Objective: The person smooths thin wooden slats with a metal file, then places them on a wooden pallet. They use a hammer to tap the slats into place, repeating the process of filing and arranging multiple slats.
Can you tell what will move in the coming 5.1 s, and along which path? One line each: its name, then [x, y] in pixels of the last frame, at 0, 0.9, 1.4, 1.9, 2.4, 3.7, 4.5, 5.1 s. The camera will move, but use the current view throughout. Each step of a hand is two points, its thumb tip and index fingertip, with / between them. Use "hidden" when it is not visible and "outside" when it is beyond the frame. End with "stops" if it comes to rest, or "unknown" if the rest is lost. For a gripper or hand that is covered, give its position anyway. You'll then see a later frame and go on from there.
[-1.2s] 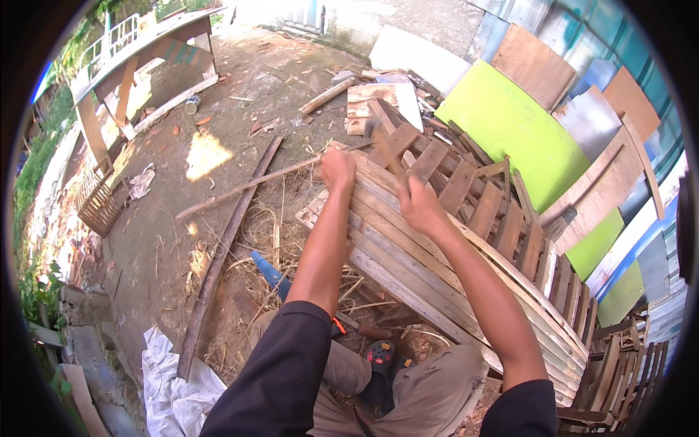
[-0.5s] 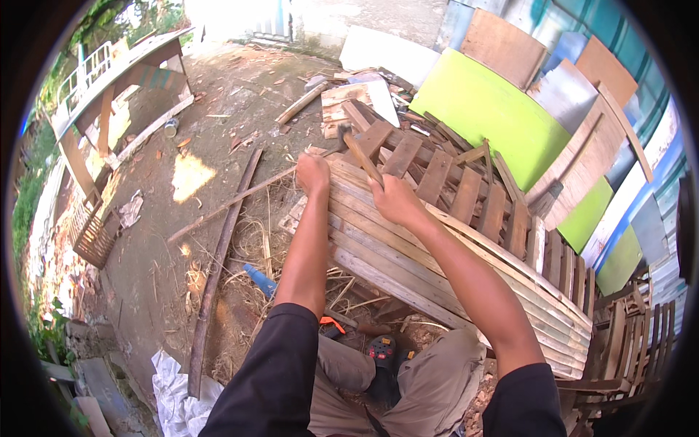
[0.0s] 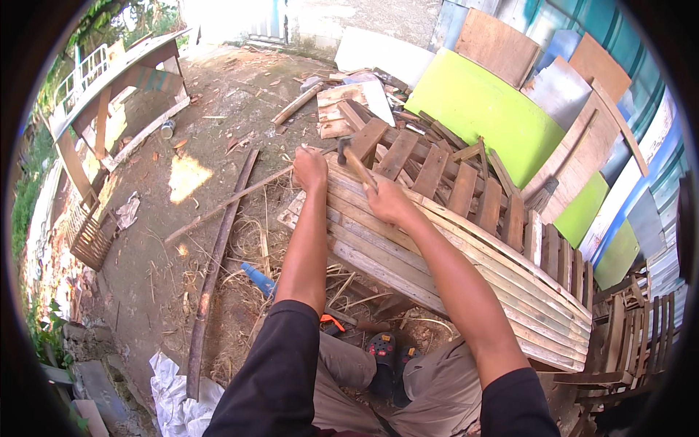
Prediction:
hammer with wooden handle: [357, 166] [497, 294] [509, 304] [509, 304] [509, 304] [503, 291] [548, 286] [551, 263]
left hand: [304, 144]/[307, 153] [377, 179]/[371, 174] [523, 389]/[520, 388] [473, 433]/[472, 428] [469, 431]/[467, 425] [499, 275]/[497, 270] [522, 255]/[525, 244] [518, 269]/[519, 255]
right hand: [368, 171]/[377, 183] [500, 311]/[511, 305] [541, 419]/[542, 417] outside [427, 434]/[426, 433] [501, 315]/[504, 308] [533, 308]/[531, 307] [530, 264]/[528, 264]

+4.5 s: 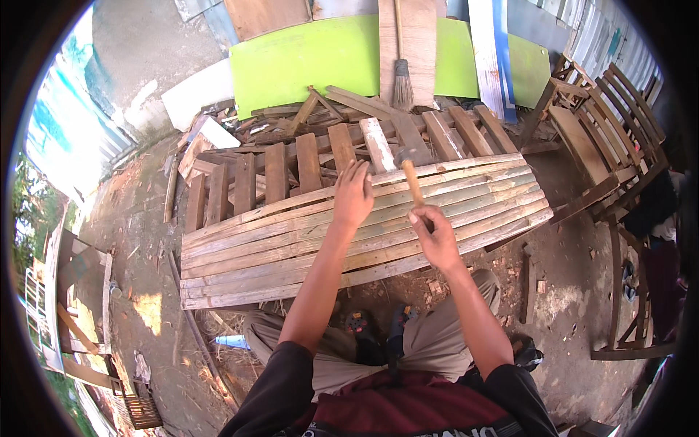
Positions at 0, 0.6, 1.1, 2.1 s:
hammer with wooden handle: [414, 186] [414, 155] [414, 155] [429, 158]
left hand: [367, 178]/[364, 165] [388, 186]/[384, 170] [397, 170]/[398, 169] [394, 175]/[388, 171]
right hand: [411, 220]/[412, 217] [396, 172]/[398, 171] [399, 176]/[400, 174] [420, 174]/[429, 160]

